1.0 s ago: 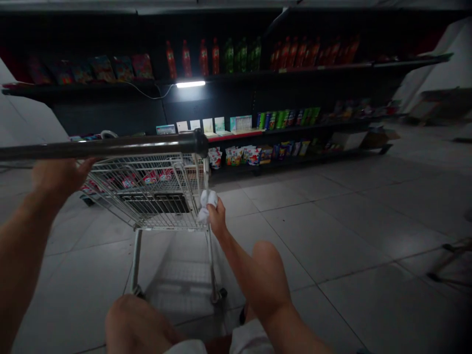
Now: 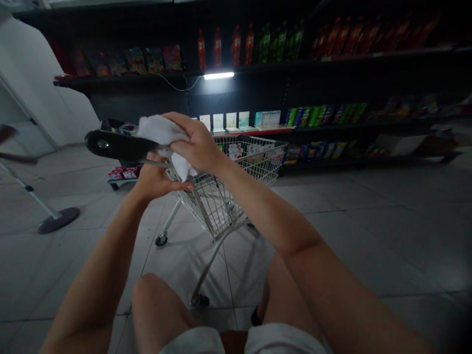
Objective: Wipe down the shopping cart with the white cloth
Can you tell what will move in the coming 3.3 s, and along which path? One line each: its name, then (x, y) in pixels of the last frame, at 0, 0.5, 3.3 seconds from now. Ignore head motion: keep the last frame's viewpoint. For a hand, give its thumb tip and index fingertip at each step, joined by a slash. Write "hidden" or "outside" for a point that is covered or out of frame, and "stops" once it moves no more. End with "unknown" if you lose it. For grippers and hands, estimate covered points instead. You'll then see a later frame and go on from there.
metal shopping cart: (218, 189) (228, 181) (219, 178)
white cloth: (164, 138) (209, 224) (236, 227)
left hand: (191, 188)/(180, 153) (189, 175)/(180, 147) (174, 171)/(166, 145)
right hand: (173, 136)/(155, 127) (210, 229)/(203, 227) (239, 224)/(234, 214)

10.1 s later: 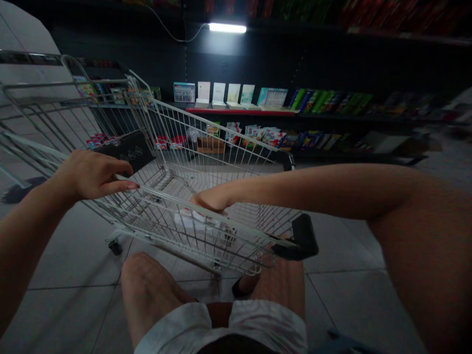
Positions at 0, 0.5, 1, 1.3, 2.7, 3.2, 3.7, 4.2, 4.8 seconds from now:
metal shopping cart: (177, 187) (179, 191) (179, 185) (184, 181) (185, 180) (185, 180) (188, 179) (178, 175) (179, 171)
white cloth: (198, 218) (213, 239) (227, 238) (256, 233) (252, 181) (229, 214) (204, 252) (211, 242) (216, 218)
left hand: (138, 185)/(127, 174) (142, 202)/(144, 163) (226, 235)/(220, 184) (224, 230)/(215, 185) unknown
right hand: (201, 223)/(198, 224) (205, 244)/(203, 242) (231, 247)/(227, 245) (236, 226)/(238, 219) (255, 192)/(245, 178) (240, 216)/(225, 212) (193, 267)/(189, 271) (208, 250)/(199, 241) (213, 227)/(212, 209)

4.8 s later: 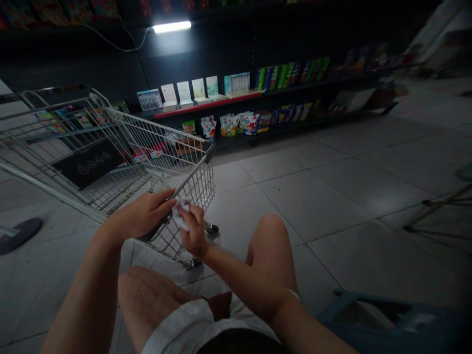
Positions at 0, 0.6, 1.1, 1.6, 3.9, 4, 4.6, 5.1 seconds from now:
metal shopping cart: (136, 179) (136, 176) (132, 176) (135, 176) (128, 177) (123, 176) (129, 175) (138, 175)
white cloth: (181, 213) (181, 182) (215, 169) hidden (182, 168) (170, 173) (155, 181) (163, 195)
left hand: (180, 201)/(180, 204) (178, 209)/(168, 214) (178, 209)/(167, 213) (178, 210)/(167, 214) (107, 221)/(118, 209) (112, 210)/(116, 201) (155, 198)/(144, 185) (160, 204)/(144, 194)
right hand: (181, 223)/(175, 206) (190, 188)/(175, 180) (216, 174)/(215, 160) unknown

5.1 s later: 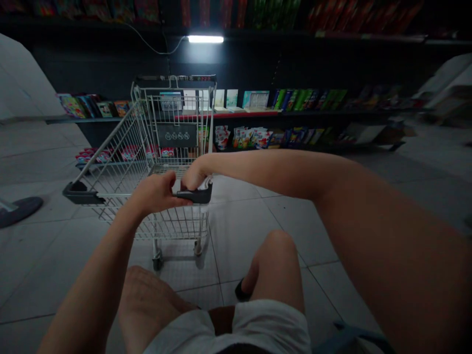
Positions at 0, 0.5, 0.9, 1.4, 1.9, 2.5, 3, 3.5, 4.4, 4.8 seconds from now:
metal shopping cart: (162, 169) (172, 170) (177, 166) (181, 164) (191, 164) (192, 163) (190, 166) (190, 164) (180, 165) (176, 167)
white cloth: (190, 193) (197, 209) (204, 203) (218, 165) (212, 212) (208, 228) (204, 241) (214, 215) (205, 186) (196, 167)
left hand: (190, 202)/(173, 190) (184, 208)/(185, 201) (184, 207)/(189, 206) (199, 213)/(186, 208) (214, 182)/(197, 196) (212, 189)/(201, 195) (210, 191)/(198, 195) (209, 192)/(197, 196) (193, 208)/(183, 204) (193, 209)/(182, 204)
right hand: (181, 182)/(184, 183) (199, 228)/(195, 229) (209, 225)/(197, 231) (220, 177)/(208, 177) (212, 217)/(208, 204) (206, 230)/(205, 221) (204, 237)/(204, 235) (209, 212)/(207, 210) (202, 189)/(203, 179) (198, 173)/(189, 169)

